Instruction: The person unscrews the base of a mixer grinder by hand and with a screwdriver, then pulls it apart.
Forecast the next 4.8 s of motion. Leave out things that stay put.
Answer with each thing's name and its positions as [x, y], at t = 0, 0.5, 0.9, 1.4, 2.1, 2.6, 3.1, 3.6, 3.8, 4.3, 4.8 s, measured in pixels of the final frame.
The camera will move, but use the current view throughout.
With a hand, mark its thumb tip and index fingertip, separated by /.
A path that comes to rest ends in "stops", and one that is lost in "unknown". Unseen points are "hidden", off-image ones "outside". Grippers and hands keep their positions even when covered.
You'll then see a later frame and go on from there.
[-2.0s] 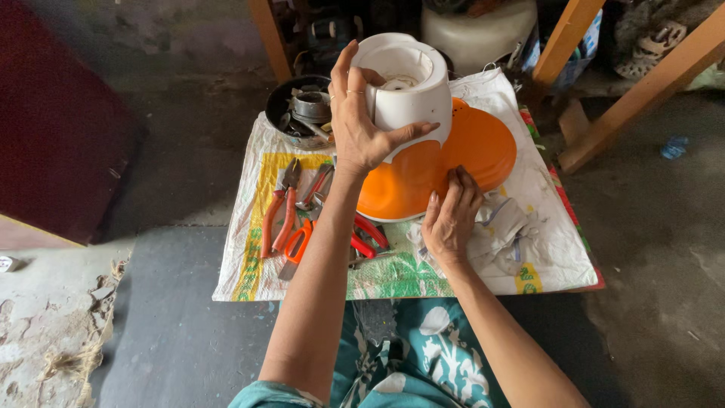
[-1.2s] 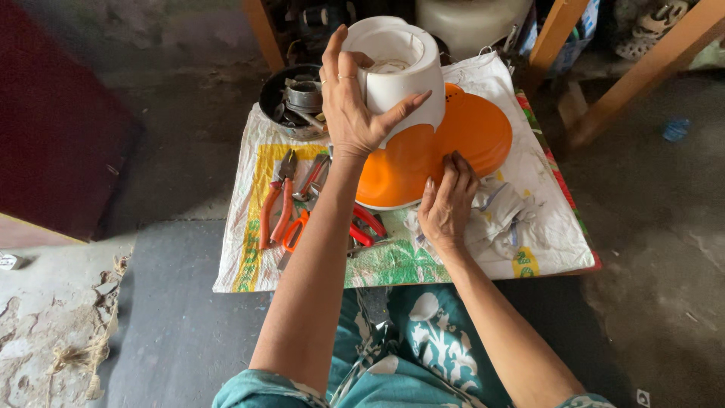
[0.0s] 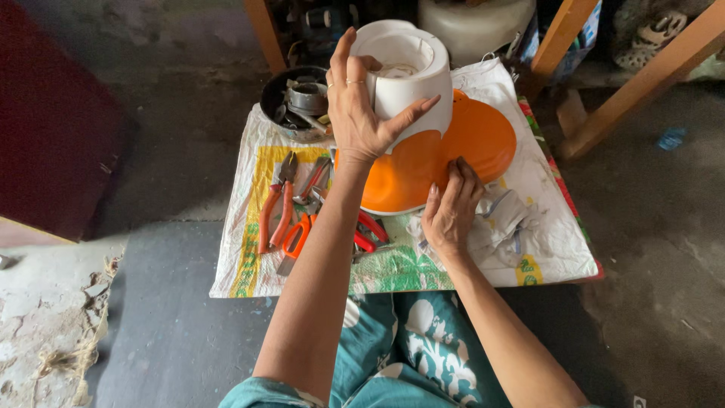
orange-handled pliers: [279, 198] [279, 198] [279, 198] [279, 192] [307, 194] [421, 201] [467, 193] [480, 208] [471, 226] [460, 219] [456, 214]
left hand: [431, 101]/[375, 66] [427, 100]/[370, 56] [338, 167]/[322, 158] [290, 183]/[269, 183] [307, 171]/[298, 171] [418, 194]/[401, 170] [443, 103]/[401, 67] [436, 33]/[382, 38] [434, 25]/[378, 22] [439, 47]/[391, 41] [450, 91]/[409, 73]
right hand: [433, 183]/[450, 162] [431, 182]/[448, 162] [430, 183]/[447, 161] [430, 180]/[448, 158] [432, 181]/[450, 158] [387, 236]/[396, 206] [441, 205]/[431, 199] [448, 222]/[433, 199] [436, 228]/[423, 208] [437, 225]/[427, 212] [440, 210]/[437, 201]

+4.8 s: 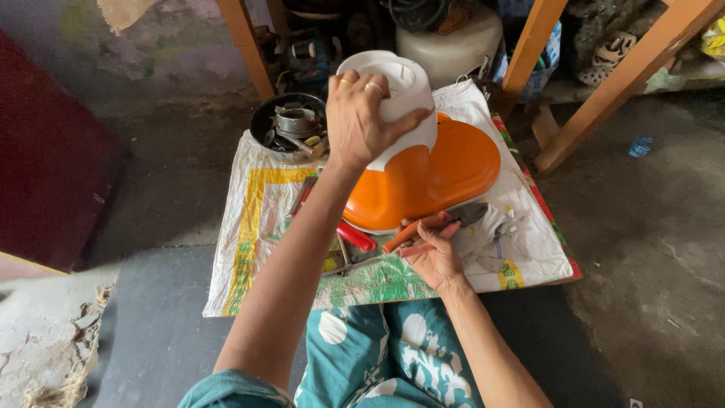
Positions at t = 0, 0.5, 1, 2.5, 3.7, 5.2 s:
orange and white mixer grinder: [408, 156] [410, 155] [405, 142] [408, 149] [408, 142] [408, 142]
left hand: [423, 114]/[386, 99] [431, 162]/[383, 87] [407, 114]/[353, 45] [355, 142]/[341, 147] [408, 217]/[403, 242] [439, 228]/[424, 210]
right hand: [424, 225]/[421, 216] [427, 223]/[420, 219] [398, 241]/[389, 243] [398, 190]/[402, 202] [411, 233]/[412, 232] [435, 257]/[451, 219]

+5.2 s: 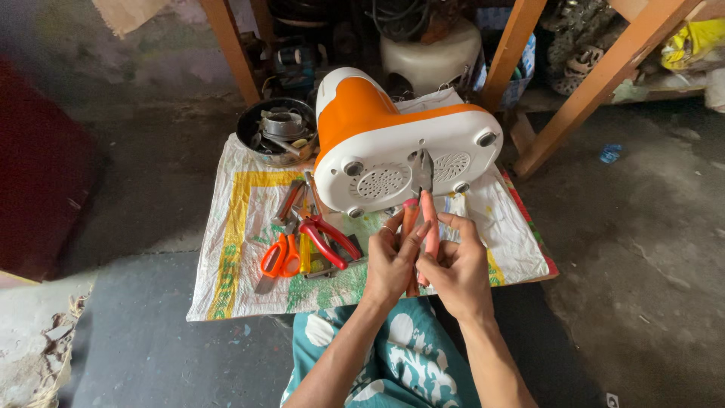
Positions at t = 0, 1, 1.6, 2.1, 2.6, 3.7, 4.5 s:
orange-handled pliers: [421, 215] [431, 209] [440, 209] [440, 208] [433, 206] [445, 209] [438, 211]
left hand: [424, 228]/[410, 210] [432, 223]/[424, 213] [420, 118]/[400, 95] [434, 134]/[411, 106] stops
right hand: [421, 256]/[436, 219] [442, 244]/[438, 228] [456, 212]/[434, 184] [457, 219]/[434, 184] [437, 236]/[433, 215] [473, 215]/[437, 189] [438, 239]/[427, 221]

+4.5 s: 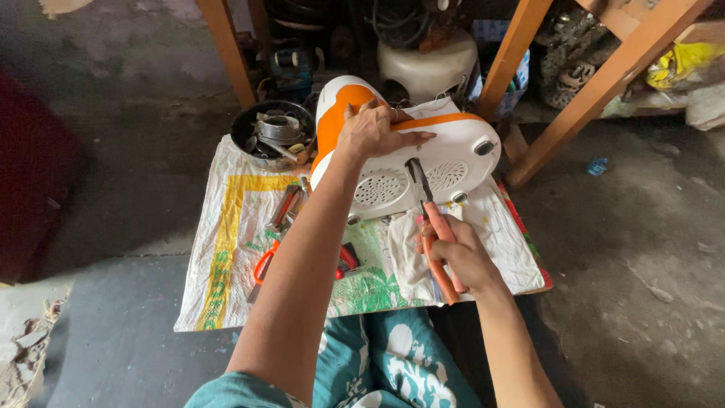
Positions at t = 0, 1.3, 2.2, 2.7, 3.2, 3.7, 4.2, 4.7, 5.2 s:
right hand: [434, 252]/[423, 233] [463, 229]/[425, 206] [436, 240]/[439, 235] [429, 268]/[422, 225] [445, 262]/[445, 223] [441, 258]/[446, 223] [434, 261]/[448, 226] [433, 260]/[450, 215] [426, 256]/[440, 220]

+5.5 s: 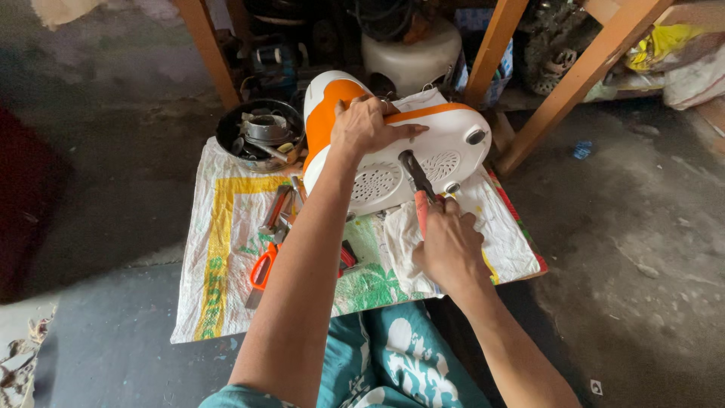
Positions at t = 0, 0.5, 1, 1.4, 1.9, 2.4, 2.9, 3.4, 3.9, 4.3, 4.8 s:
orange-handled pliers: [429, 206] [438, 219] [440, 216] [440, 208] [435, 207] [418, 211] [428, 220] [435, 207] [438, 207] [428, 210] [417, 216]
right hand: [426, 245]/[437, 212] [447, 230]/[423, 196] [440, 252]/[442, 220] [441, 236]/[437, 209] [434, 237]/[439, 212] [419, 248]/[423, 233] [426, 251]/[414, 219] [433, 247]/[439, 219] [436, 234]/[446, 209] [423, 240]/[436, 211] [406, 240]/[409, 220]

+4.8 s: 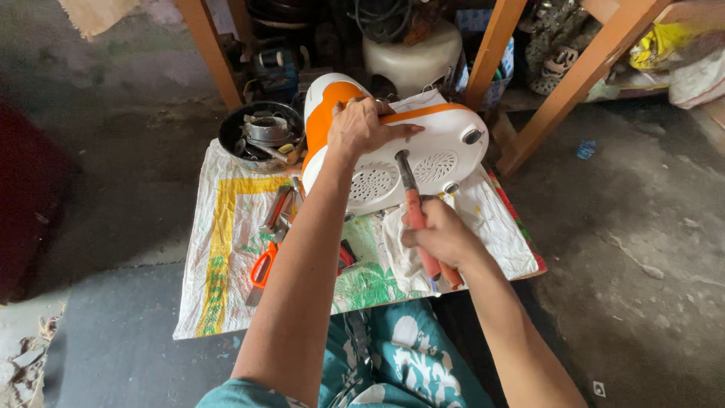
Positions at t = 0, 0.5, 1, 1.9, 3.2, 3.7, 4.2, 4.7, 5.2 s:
orange-handled pliers: [418, 214] [419, 221] [417, 238] [430, 220] [428, 215] [420, 217] [402, 254] [385, 259] [385, 259]
right hand: [407, 238]/[410, 218] [427, 246]/[410, 200] [421, 275]/[407, 230] [450, 249]/[422, 193] [446, 229]/[422, 193] [440, 238]/[411, 214] [417, 288]/[411, 276] [402, 168]/[410, 165] [398, 157]/[404, 159]

